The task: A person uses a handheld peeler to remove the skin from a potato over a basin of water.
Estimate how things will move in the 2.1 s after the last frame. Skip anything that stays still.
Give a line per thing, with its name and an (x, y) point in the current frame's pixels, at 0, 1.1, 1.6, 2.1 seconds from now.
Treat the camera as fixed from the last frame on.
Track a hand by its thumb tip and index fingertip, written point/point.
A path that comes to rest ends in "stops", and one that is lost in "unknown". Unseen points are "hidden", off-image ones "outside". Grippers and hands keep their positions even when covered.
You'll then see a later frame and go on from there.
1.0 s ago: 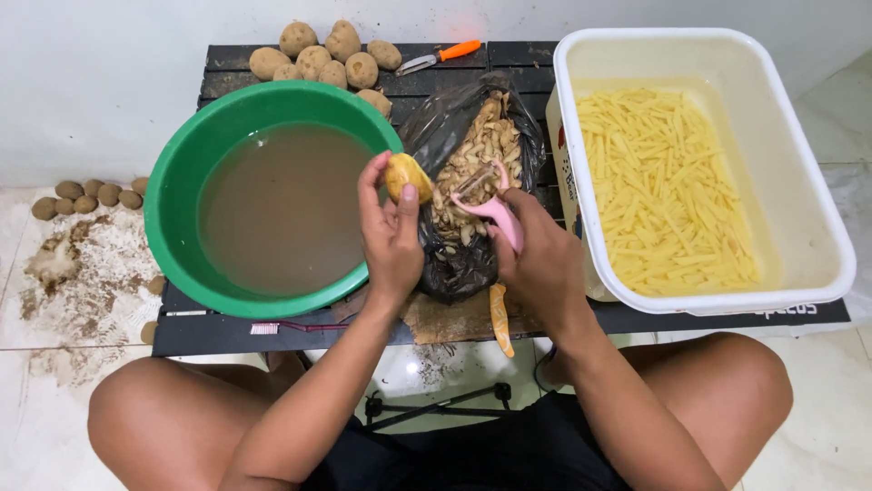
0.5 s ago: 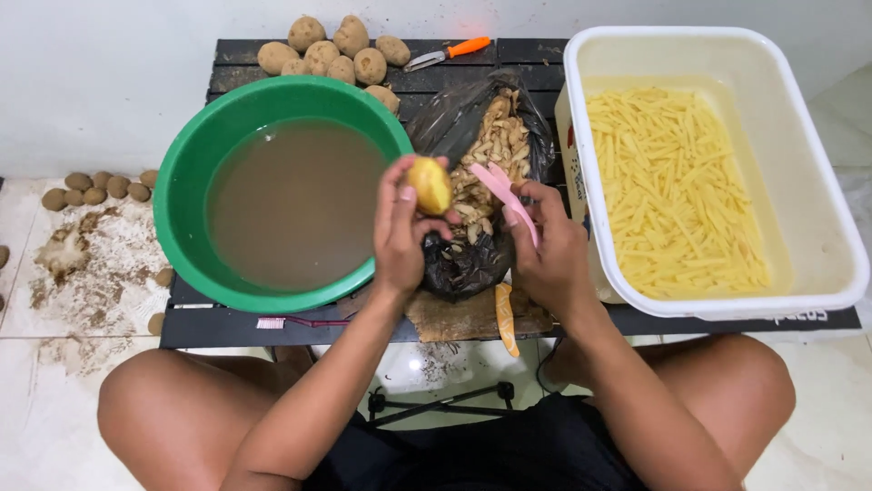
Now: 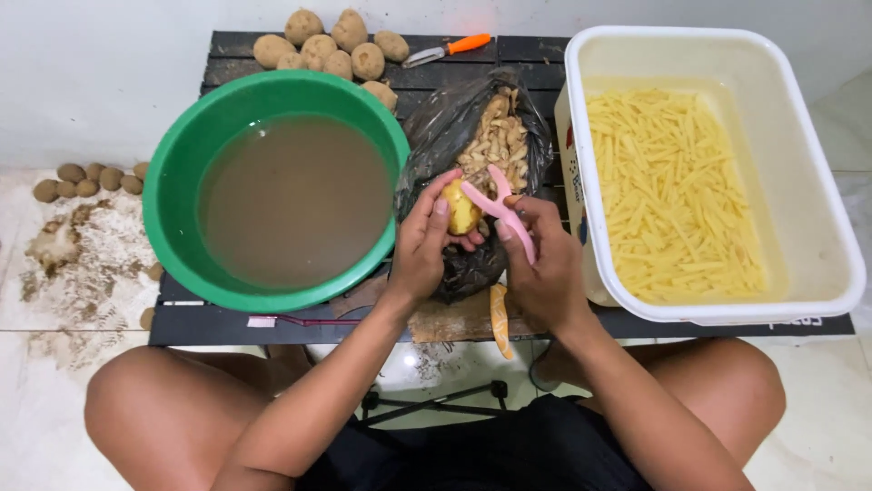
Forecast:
partly peeled potato: (459, 207) (457, 211) (437, 194) (452, 195)
pink Y-shaped peeler: (500, 211) (483, 228) (470, 235) (487, 224)
left hand: (440, 204)/(455, 173) (432, 205)/(453, 180) (418, 193)/(436, 170) (434, 193)/(448, 174)
right hand: (500, 226)/(510, 207) (488, 252)/(491, 244) (475, 258)/(479, 249) (491, 247)/(495, 238)

